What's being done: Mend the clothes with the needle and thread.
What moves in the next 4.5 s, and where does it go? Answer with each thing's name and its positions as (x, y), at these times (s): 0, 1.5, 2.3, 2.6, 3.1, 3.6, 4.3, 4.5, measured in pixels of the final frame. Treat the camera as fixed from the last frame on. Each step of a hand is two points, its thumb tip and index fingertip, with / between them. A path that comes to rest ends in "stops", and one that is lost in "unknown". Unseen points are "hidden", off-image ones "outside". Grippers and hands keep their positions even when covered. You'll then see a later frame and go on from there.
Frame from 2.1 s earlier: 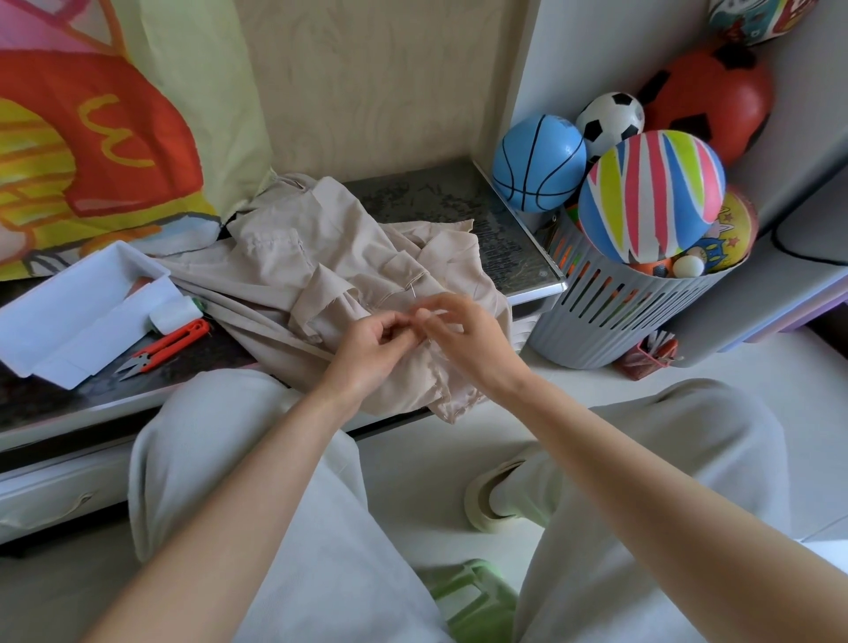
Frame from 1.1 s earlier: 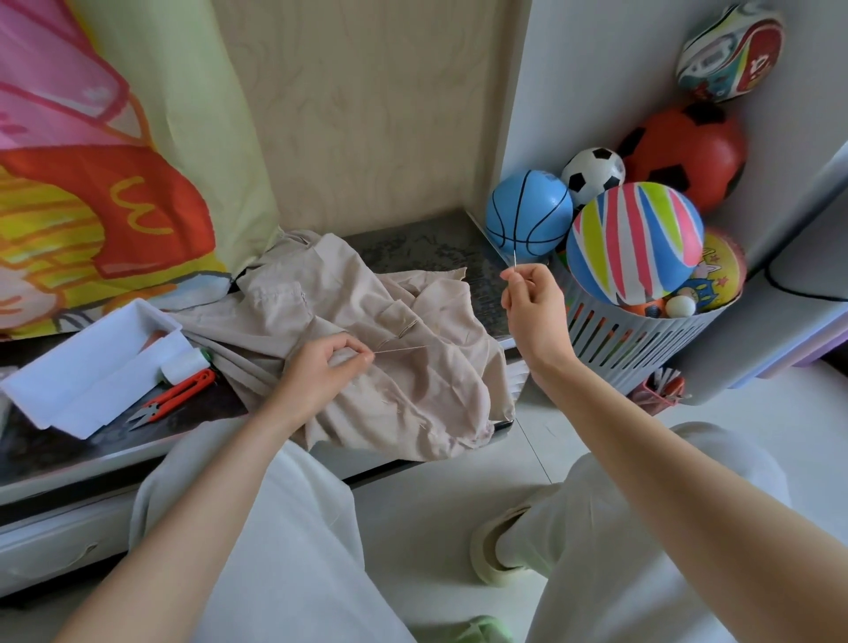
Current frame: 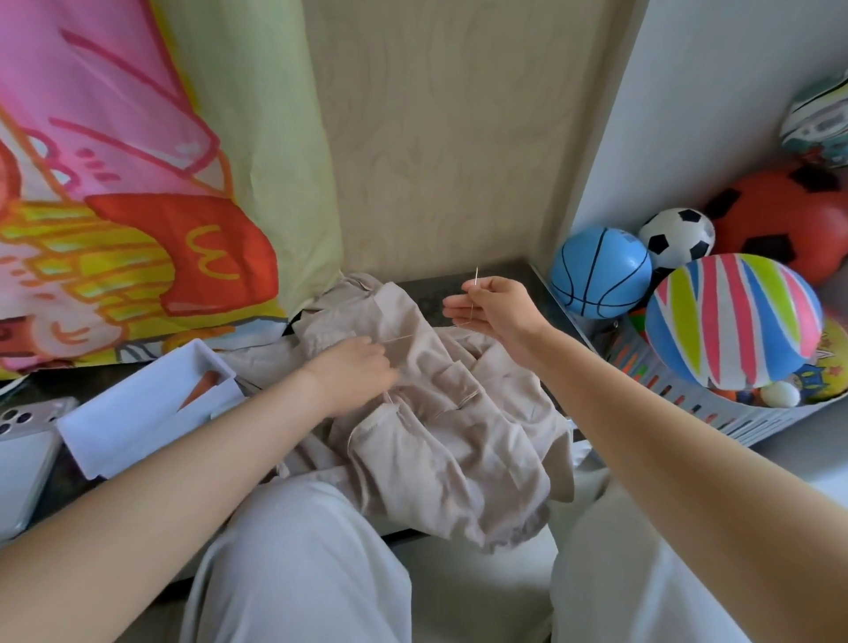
beige garment: (424, 404) (405, 404) (399, 407) (403, 409) (423, 390) (445, 395) (463, 406) (470, 404)
sewing needle with thread: (476, 276) (386, 360) (398, 351) (414, 337) (450, 286) (517, 281) (506, 296) (506, 302)
left hand: (374, 384)/(381, 387) (374, 355)/(383, 324) (371, 384)/(381, 399) (389, 385)/(392, 400) (407, 316)/(407, 326) (451, 324)/(453, 330) (490, 323)/(485, 335) (502, 307)/(490, 322)
right hand: (471, 283)/(462, 285) (392, 366)/(384, 377) (407, 352)/(402, 370) (416, 340)/(393, 340) (446, 299)/(436, 305) (514, 288)/(499, 292) (559, 277)/(548, 282) (567, 277)/(555, 281)

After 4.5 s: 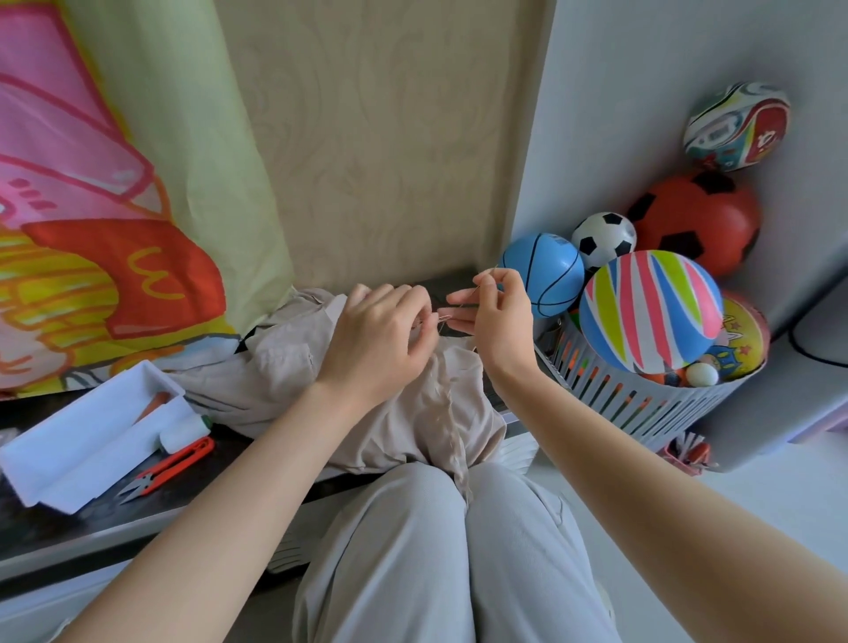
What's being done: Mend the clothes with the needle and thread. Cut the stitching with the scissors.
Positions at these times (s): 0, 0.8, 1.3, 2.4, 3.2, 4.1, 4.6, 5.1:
beige garment: (404, 398) (402, 392) (400, 394) (387, 413) (324, 427) (311, 407) (309, 411) (319, 417)
sewing needle with thread: (435, 303) (440, 323) hidden (410, 359) (279, 420) (202, 483) (211, 462) (225, 451)
red thread snips: (168, 468) (168, 468) (168, 468) (168, 468) (168, 468) (155, 469) (153, 387) (241, 425)
left hand: (424, 306)/(416, 321) (426, 327)/(422, 338) (423, 308)/(426, 320) (406, 361)/(407, 372) (277, 423)/(278, 434) (187, 480)/(190, 494) (200, 460)/(205, 467) (228, 422)/(220, 436)
right hand: (487, 277)/(475, 280) (491, 292)/(472, 290) (420, 321)/(419, 319) (491, 364)/(482, 367) (359, 345)/(350, 348) (181, 459)/(178, 452) (181, 397)/(186, 390) (257, 417)/(260, 441)

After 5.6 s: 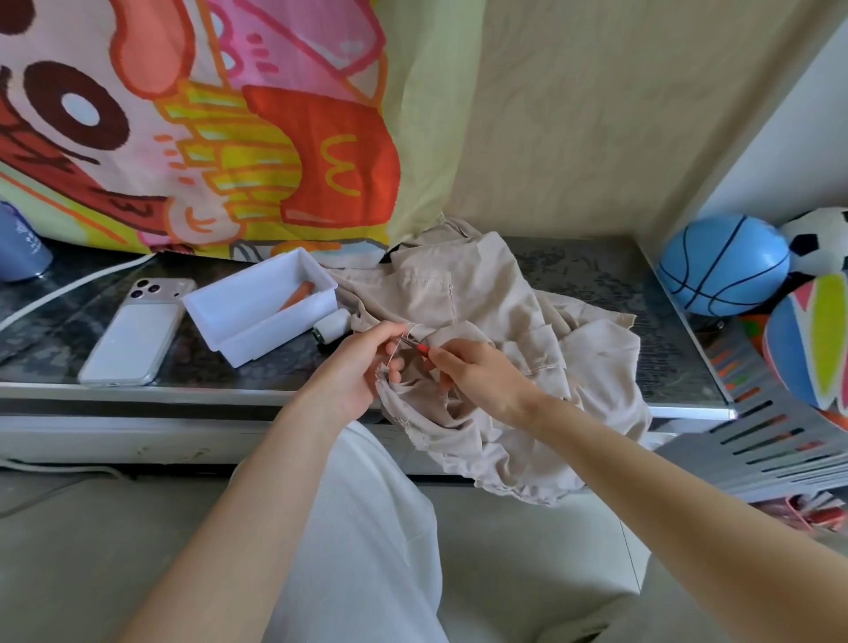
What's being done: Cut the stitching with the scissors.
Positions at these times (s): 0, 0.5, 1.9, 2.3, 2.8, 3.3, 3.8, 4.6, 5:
sewing needle with thread: (395, 349) (397, 344) (407, 335) hidden hidden hidden hidden hidden hidden
red thread snips: (417, 346) (423, 347) (432, 334) (432, 316) (487, 330) (500, 310) (467, 318) (457, 281) (410, 307)
left hand: (410, 325)/(388, 348) (415, 325)/(391, 346) (420, 324)/(405, 338) (426, 325)/(422, 331) (438, 334)/(445, 345) (433, 342)/(435, 356) (424, 353)/(423, 365) (358, 336)/(346, 305) (351, 340)/(335, 309)
right hand: (430, 344)/(439, 377) (433, 343)/(436, 374) (440, 335)/(442, 367) (441, 317)/(434, 340) (454, 348)/(457, 333) (457, 320)/(456, 320) (426, 328)/(427, 332) (437, 306)/(424, 309) (386, 330)/(388, 341)

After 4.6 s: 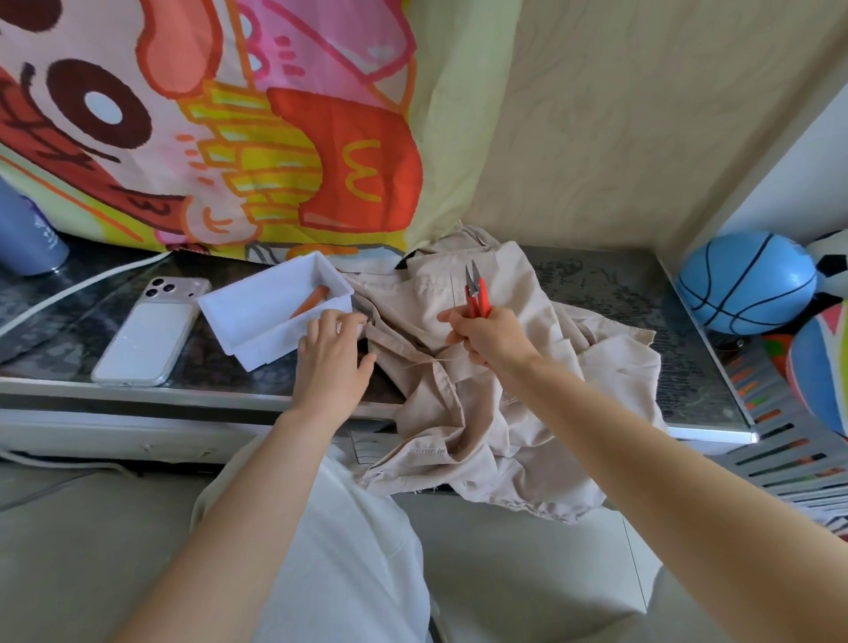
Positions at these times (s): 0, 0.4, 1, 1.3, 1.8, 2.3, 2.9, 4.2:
sewing needle with thread: hidden hidden hidden hidden (413, 316) (405, 319) (318, 270) hidden
red thread snips: (477, 293) (430, 318) (437, 319) (434, 311) (441, 308) (436, 311) (363, 277) (294, 312)
white thread spool: (358, 331) (357, 334) (374, 325) (390, 325) (389, 324) (385, 321) (290, 274) hidden
left hand: (372, 344)/(362, 312) (365, 348)/(350, 316) (381, 333)/(368, 316) (400, 336)/(385, 313) (399, 335)/(379, 313) (395, 338)/(377, 315) (309, 291)/(288, 273) (248, 321)/(240, 315)
right hand: (454, 317)/(441, 320) (403, 340)/(405, 351) (429, 335)/(419, 342) (425, 331)/(418, 341) (435, 330)/(424, 338) (418, 324)/(417, 337) (331, 292)/(357, 311) (314, 297)/(309, 300)

